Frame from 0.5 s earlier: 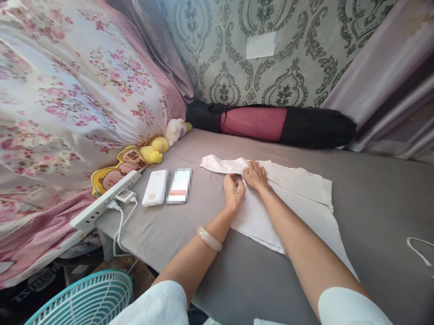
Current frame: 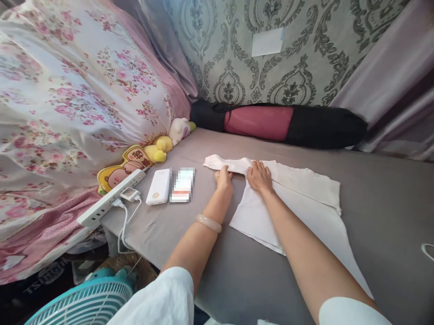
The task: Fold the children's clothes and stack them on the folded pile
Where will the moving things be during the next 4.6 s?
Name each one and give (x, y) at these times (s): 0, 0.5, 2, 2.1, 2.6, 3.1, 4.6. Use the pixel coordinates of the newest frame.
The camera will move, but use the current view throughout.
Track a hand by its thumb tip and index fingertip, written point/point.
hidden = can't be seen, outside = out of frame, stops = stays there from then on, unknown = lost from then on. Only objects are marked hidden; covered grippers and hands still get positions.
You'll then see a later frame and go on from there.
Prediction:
white long-sleeved child's shirt: (281, 204) (286, 206) (286, 213) (287, 214) (285, 213) (285, 211) (282, 210)
right hand: (251, 168)/(253, 162) (253, 168)/(254, 162) (320, 179)/(297, 173) (318, 178)/(299, 172) (310, 183)/(313, 174) (316, 189)/(321, 175) (301, 187)/(305, 179)

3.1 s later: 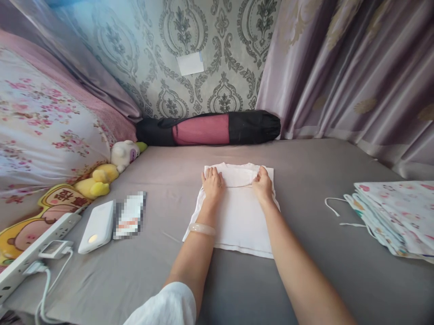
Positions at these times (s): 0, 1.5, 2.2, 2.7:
right hand: (256, 178)/(258, 166) (244, 180)/(248, 172) (258, 179)/(265, 173) (259, 179)/(262, 173)

